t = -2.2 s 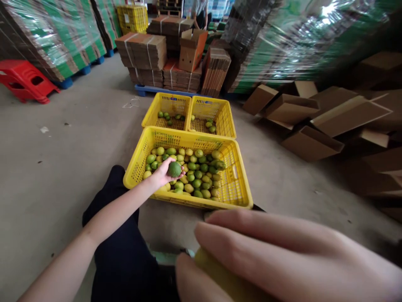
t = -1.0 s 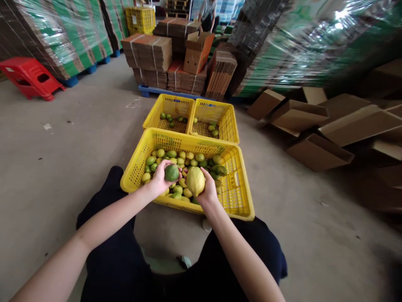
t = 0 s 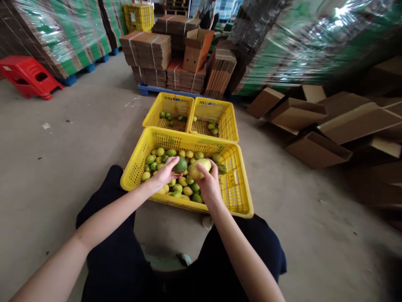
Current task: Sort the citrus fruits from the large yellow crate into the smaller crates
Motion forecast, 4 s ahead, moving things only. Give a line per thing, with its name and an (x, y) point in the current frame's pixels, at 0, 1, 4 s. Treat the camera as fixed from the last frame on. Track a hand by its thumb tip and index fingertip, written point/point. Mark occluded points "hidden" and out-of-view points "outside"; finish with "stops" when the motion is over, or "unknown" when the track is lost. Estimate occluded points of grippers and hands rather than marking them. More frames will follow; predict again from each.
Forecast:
dark green lime: (180, 165) (175, 162) (161, 121)
yellow lemon: (199, 169) (201, 171) (195, 132)
left hand: (179, 157)/(181, 158) (173, 154)/(181, 156) (170, 192)/(169, 192)
right hand: (198, 163)/(205, 159) (204, 166)/(200, 163) (190, 177)/(191, 174)

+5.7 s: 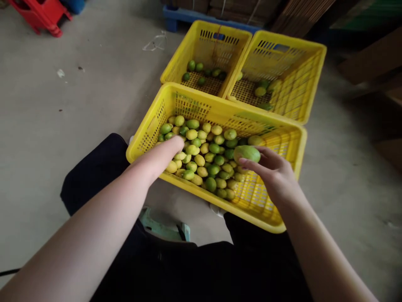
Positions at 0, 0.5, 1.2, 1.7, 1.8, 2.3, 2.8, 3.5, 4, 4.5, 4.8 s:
light green oval citrus: (247, 154) (245, 155) (233, 161) (224, 157) (222, 156) (231, 166) (228, 158) (218, 154) (220, 155) (216, 148) (215, 147)
large bumpy yellow lemon: hidden (171, 167) (215, 150) (238, 163) (259, 162) (292, 170) (263, 162) (249, 169) (279, 173) (274, 178) (281, 174)
right hand: (237, 158)/(242, 151) (234, 160)/(241, 151) (240, 152)/(229, 145) (260, 157)/(225, 146) (309, 153)/(235, 143) (390, 159)/(241, 142) (302, 147)/(267, 143) (264, 147)/(236, 159) (285, 178)/(290, 143) (227, 189)/(300, 150) (239, 187)/(307, 144)

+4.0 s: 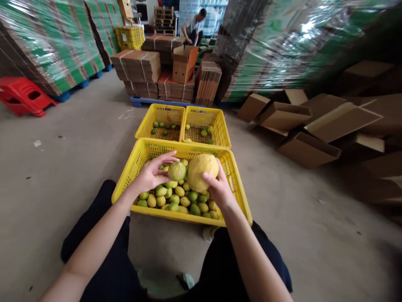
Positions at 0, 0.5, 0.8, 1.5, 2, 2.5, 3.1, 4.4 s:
light green oval citrus: (177, 171) (175, 168) (175, 168) (175, 171) (172, 168) (171, 161) (161, 170) (167, 158)
large bumpy yellow lemon: (202, 172) (198, 173) (201, 171) (193, 175) (195, 171) (194, 172) (188, 179) (188, 171)
left hand: (174, 179)/(177, 154) (170, 173)/(179, 164) (174, 178)/(177, 160) (174, 179)/(179, 163) (172, 179)/(175, 161) (167, 171)/(174, 155) (162, 160)/(165, 163) (164, 155)/(170, 154)
right hand: (200, 171)/(204, 159) (184, 187)/(201, 160) (187, 183)/(205, 157) (197, 161)/(186, 167) (183, 181)/(202, 162) (201, 166)/(193, 161) (191, 164)/(188, 165) (175, 181)/(189, 161)

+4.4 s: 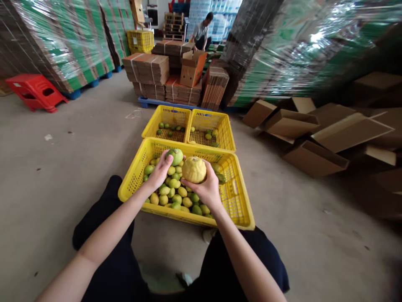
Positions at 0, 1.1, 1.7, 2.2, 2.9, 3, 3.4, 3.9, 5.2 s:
light green oval citrus: (175, 157) (175, 168) (174, 168) (176, 160) (178, 158) (177, 156) (171, 163) (162, 165) (164, 166)
large bumpy yellow lemon: (194, 170) (191, 177) (190, 177) (194, 171) (196, 168) (195, 167) (199, 175) (198, 171) (198, 182)
left hand: (173, 154)/(178, 153) (180, 157)/(175, 169) (178, 158)/(175, 168) (183, 168)/(175, 153) (180, 168)/(176, 151) (176, 162)/(174, 148) (169, 154)/(178, 157) (163, 157)/(167, 160) (161, 159)/(166, 157)
right hand: (182, 179)/(196, 161) (191, 164)/(183, 177) (193, 164)/(180, 177) (190, 170)/(200, 167) (187, 176)/(205, 165) (191, 174)/(203, 164) (208, 164)/(197, 163) (208, 165)/(198, 162) (203, 173)/(200, 170)

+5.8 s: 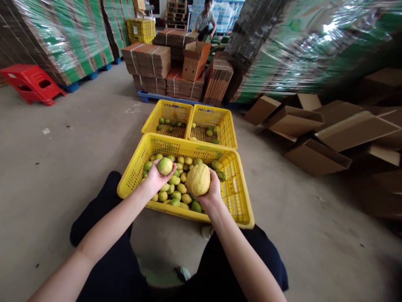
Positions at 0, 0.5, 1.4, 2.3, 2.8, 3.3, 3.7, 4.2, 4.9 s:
large bumpy yellow lemon: (198, 180) (193, 176) (196, 177) (189, 172) (193, 180) (194, 179) (193, 180) (194, 180) (197, 179)
left hand: (163, 160)/(168, 155) (161, 151)/(162, 153) (164, 161)/(168, 157) (162, 157)/(166, 155) (167, 156)/(168, 157) (168, 157)/(168, 159) (171, 152)/(171, 160) (171, 154)/(170, 159) (166, 158)/(170, 156)
right hand: (206, 168)/(200, 168) (203, 163)/(192, 163) (203, 166)/(198, 166) (199, 167)/(191, 160) (199, 164)/(192, 165) (202, 167)/(196, 166) (199, 168)/(193, 167) (199, 169)/(193, 167) (203, 168)/(197, 167)

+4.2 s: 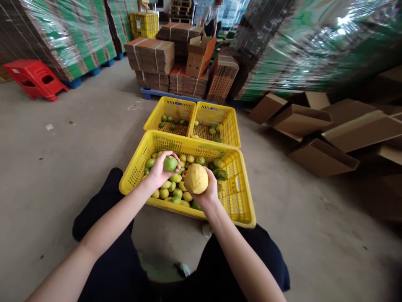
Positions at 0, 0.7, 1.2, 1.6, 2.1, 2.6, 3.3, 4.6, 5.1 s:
light green oval citrus: (170, 164) (171, 162) (171, 164) (170, 165) (174, 163) (177, 156) (179, 159) (169, 161) (169, 166)
large bumpy yellow lemon: (196, 179) (199, 177) (200, 179) (199, 176) (200, 171) (202, 165) (196, 170) (195, 173) (193, 175)
left hand: (173, 152)/(173, 157) (168, 155)/(173, 154) (173, 154)/(179, 157) (169, 159)/(176, 157) (171, 157)/(180, 157) (184, 165)/(179, 151) (177, 153)/(179, 155) (169, 154)/(172, 153) (171, 155)/(172, 157)
right hand: (202, 168)/(196, 166) (206, 166)/(199, 165) (206, 164)/(203, 164) (207, 167)/(200, 165) (206, 165)/(197, 164) (193, 169)/(206, 154) (202, 162)/(197, 160) (200, 166)/(196, 162) (197, 162)/(192, 162)

